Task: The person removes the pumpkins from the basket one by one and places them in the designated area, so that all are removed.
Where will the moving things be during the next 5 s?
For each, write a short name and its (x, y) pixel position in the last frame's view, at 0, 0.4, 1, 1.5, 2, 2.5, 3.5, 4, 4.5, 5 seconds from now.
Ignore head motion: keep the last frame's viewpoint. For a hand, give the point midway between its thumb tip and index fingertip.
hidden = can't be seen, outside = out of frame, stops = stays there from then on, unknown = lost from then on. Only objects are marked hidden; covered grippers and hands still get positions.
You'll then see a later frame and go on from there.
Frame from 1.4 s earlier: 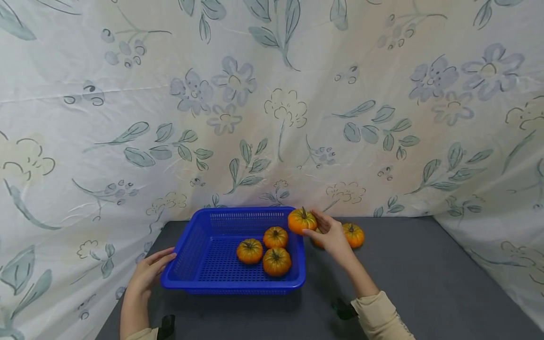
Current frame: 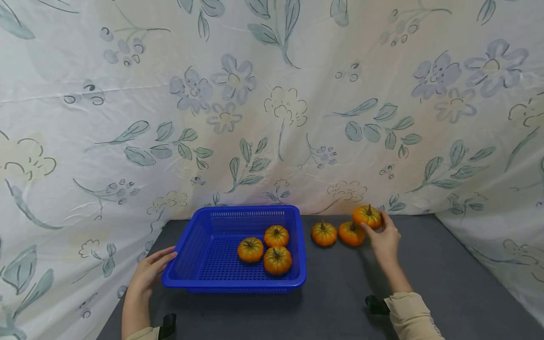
small orange pumpkin: (367, 218) (378, 226) (380, 234) stops
right hand: (375, 217) (387, 226) (390, 234) (389, 235) (383, 226) (359, 214) (308, 221) (289, 230) (278, 234) (272, 239)

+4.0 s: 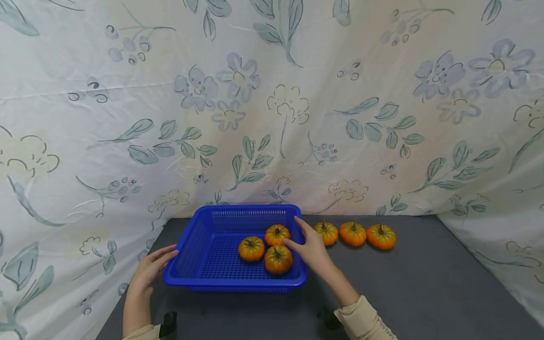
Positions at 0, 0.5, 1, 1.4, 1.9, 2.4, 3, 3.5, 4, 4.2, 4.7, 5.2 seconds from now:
small orange pumpkin: (278, 260) (278, 260) (278, 260) (278, 260) (274, 261) (269, 264) (267, 264) (263, 263) (260, 260) (259, 257) (262, 248) (277, 237)
right hand: (291, 229) (279, 233) (273, 238) (271, 254) (271, 256) (270, 257) (267, 261) (264, 261) (263, 256) (263, 253) (265, 245) (283, 233)

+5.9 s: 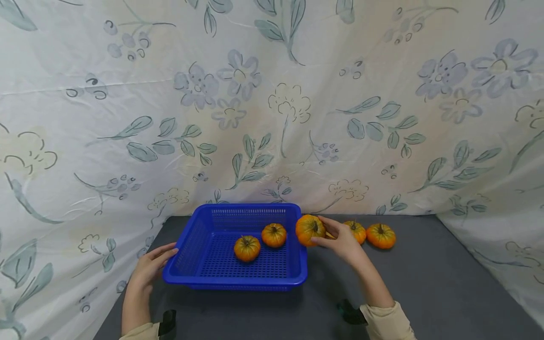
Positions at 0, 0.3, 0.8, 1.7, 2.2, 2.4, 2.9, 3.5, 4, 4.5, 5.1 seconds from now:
small orange pumpkin: (310, 230) (317, 233) (323, 245) (326, 250) stops
right hand: (316, 227) (324, 230) (329, 244) (331, 248) (330, 242) (327, 237) (310, 227) (291, 226) (277, 229) (264, 235) (256, 247)

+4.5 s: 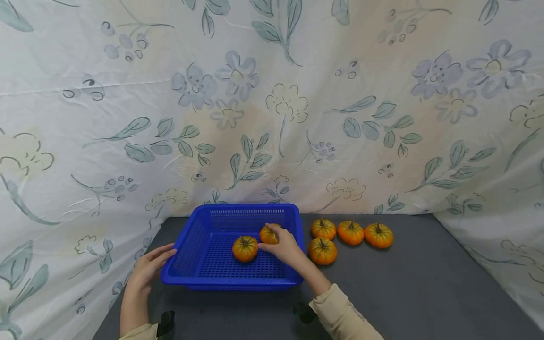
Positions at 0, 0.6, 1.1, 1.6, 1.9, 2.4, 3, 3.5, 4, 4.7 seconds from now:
right hand: (262, 235) (254, 247) (249, 247) (247, 246) (247, 247) (247, 248) (244, 254) (245, 256) (244, 253) (248, 245)

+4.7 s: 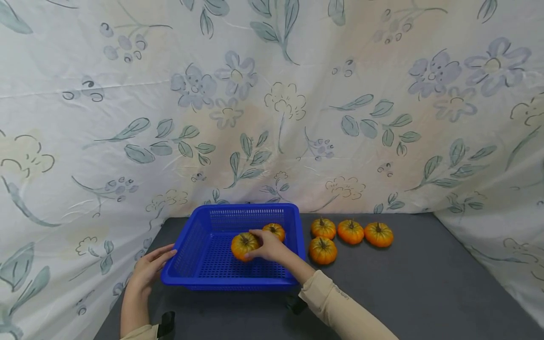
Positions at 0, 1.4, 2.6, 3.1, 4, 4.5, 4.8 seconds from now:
small orange pumpkin: (245, 246) (287, 225) (344, 234) (350, 245) (351, 252) stops
right hand: (248, 244) (292, 223) (350, 234) (357, 246) (358, 249) (352, 237) (342, 228)

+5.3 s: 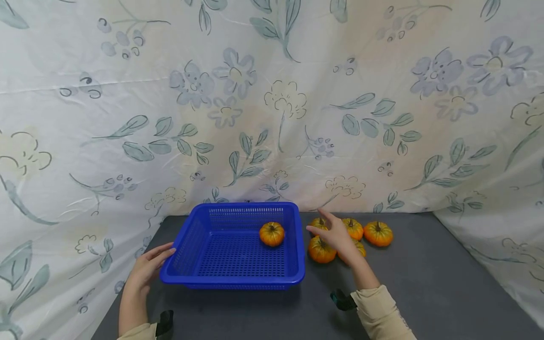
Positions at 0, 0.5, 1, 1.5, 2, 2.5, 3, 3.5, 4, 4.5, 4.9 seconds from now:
small orange pumpkin: (272, 234) (272, 234) (272, 234) (272, 234) (270, 234) (270, 233) (268, 236) (265, 241) (262, 243) stops
right hand: (316, 218) (292, 218) (276, 220) (272, 221) (271, 227) (272, 229) (268, 234) (266, 239) stops

